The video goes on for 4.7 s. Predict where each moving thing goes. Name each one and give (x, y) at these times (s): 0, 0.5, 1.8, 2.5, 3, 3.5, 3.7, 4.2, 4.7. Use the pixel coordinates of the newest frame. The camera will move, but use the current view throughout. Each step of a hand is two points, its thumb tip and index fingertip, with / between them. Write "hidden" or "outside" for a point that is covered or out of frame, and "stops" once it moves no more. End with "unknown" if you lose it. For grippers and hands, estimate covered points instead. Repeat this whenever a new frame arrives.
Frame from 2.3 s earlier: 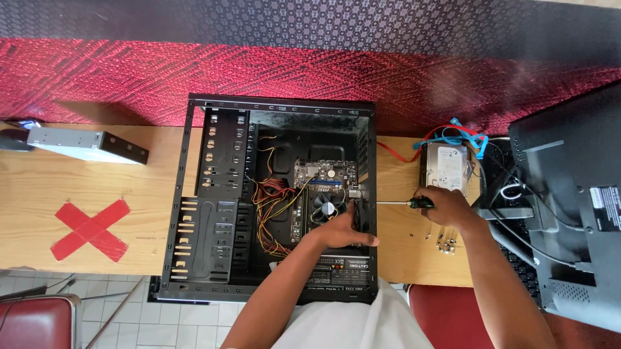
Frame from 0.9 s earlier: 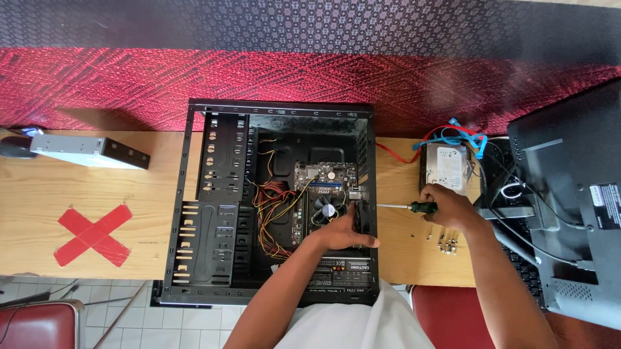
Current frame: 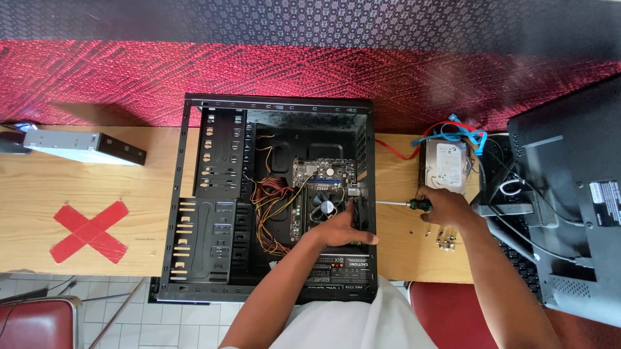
left hand: (377, 237)/(352, 200) (378, 238)/(354, 199) (377, 238)/(352, 200) (375, 239)/(351, 202) (378, 241)/(352, 202) (387, 243)/(351, 204) (386, 243)/(351, 204) (390, 246)/(351, 207) (386, 239)/(351, 204)

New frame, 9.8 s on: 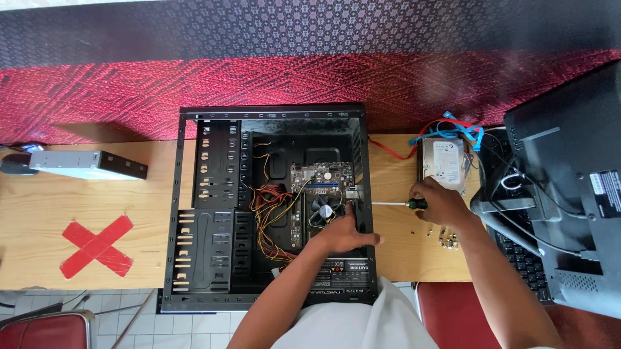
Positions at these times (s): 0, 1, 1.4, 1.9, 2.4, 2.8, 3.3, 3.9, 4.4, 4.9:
screwdriver with green and black handle: (407, 204) (406, 205) (406, 204) (418, 203) (401, 236) (400, 241) (402, 241) (474, 239) (483, 237) (369, 253)
left hand: (384, 241)/(349, 205) (384, 240)/(348, 204) (383, 239)/(349, 204) (384, 238)/(350, 205) (376, 239)/(352, 217) (298, 248)/(309, 230) (289, 252)/(296, 244) (299, 252)/(294, 239) (289, 247)/(293, 240) (348, 272)/(351, 264)
right hand: (418, 214)/(413, 194) (416, 213)/(411, 201) (411, 215)/(412, 195) (424, 212)/(420, 201) (396, 246)/(400, 243) (396, 249)/(400, 246) (397, 249)/(407, 246) (456, 249)/(458, 247) (467, 245)/(469, 245) (358, 265)/(371, 270)

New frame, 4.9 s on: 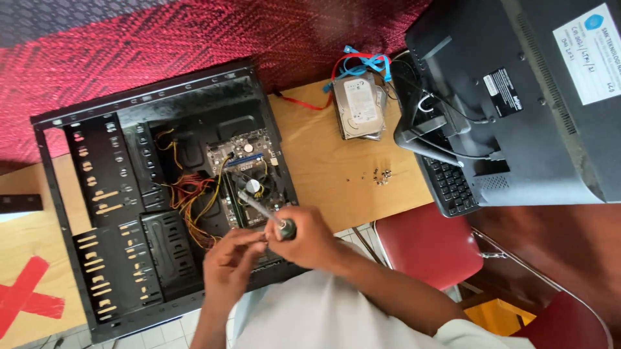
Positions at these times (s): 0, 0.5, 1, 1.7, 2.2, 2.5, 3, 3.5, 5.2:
screwdriver with green and black handle: (277, 221) (266, 223) (250, 237) (242, 257) (252, 262) (253, 262) (253, 269) (252, 271) (349, 193)
small screw: hidden hidden hidden (177, 253) (182, 262) (174, 267) (173, 272) (182, 269) (322, 150)
left hand: (263, 246)/(265, 237) (236, 257)/(239, 246) (214, 255)/(215, 248) (169, 262)/(177, 248) (156, 265)/(177, 258) (162, 271)/(177, 262) (167, 274)/(175, 266) (177, 272)/(185, 261) unknown
right hand: (269, 236)/(281, 238) (239, 247)/(261, 248) (243, 258)/(254, 257) (241, 270)/(245, 262) (258, 282)/(250, 267) (261, 280)/(253, 260) (265, 280)/(253, 265) (256, 291)/(259, 271) (353, 198)/(343, 195)

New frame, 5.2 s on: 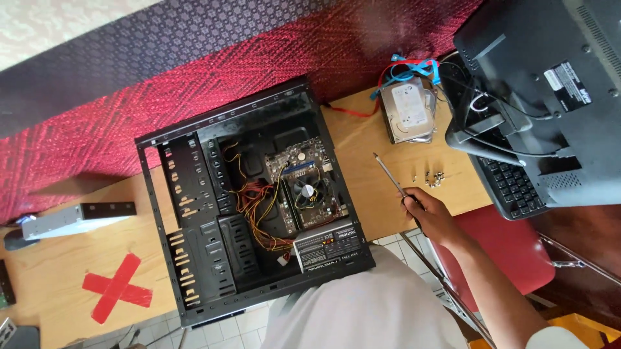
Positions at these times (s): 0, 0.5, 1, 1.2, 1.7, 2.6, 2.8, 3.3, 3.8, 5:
screwdriver with green and black handle: (403, 194) (407, 193) (410, 179) (416, 179) (417, 184) (418, 198) (418, 198) (400, 203) (391, 210) (385, 195)
small screw: (375, 154) (383, 155) (369, 161) (372, 166) (373, 172) hidden hidden hidden hidden hidden
right hand: (407, 199)/(397, 196) (414, 198)/(404, 194) (413, 183)/(405, 182) (420, 180)/(412, 183) (424, 184)/(414, 183) (426, 199)/(417, 200) (425, 198)/(417, 200) (403, 203)/(396, 203) (395, 208)/(385, 207) (386, 193)/(384, 195)

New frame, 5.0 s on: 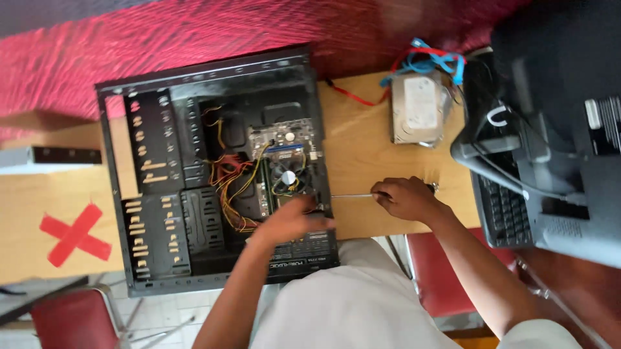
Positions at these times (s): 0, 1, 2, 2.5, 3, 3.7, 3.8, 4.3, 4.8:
left hand: (347, 221)/(330, 207) (341, 217)/(316, 198) (340, 227)/(314, 204) (335, 221)/(322, 226) (342, 225)/(323, 208) (332, 247)/(308, 237) (334, 249)/(313, 230) (342, 241)/(314, 234) (338, 236)/(315, 233)
right hand: (377, 195)/(374, 195) (388, 196)/(381, 181) (389, 199)/(381, 186) (383, 199)/(380, 189) (392, 209)/(393, 190) (390, 207)/(392, 193) (390, 211)/(391, 190) (391, 203)/(388, 192) (395, 205)/(394, 187)

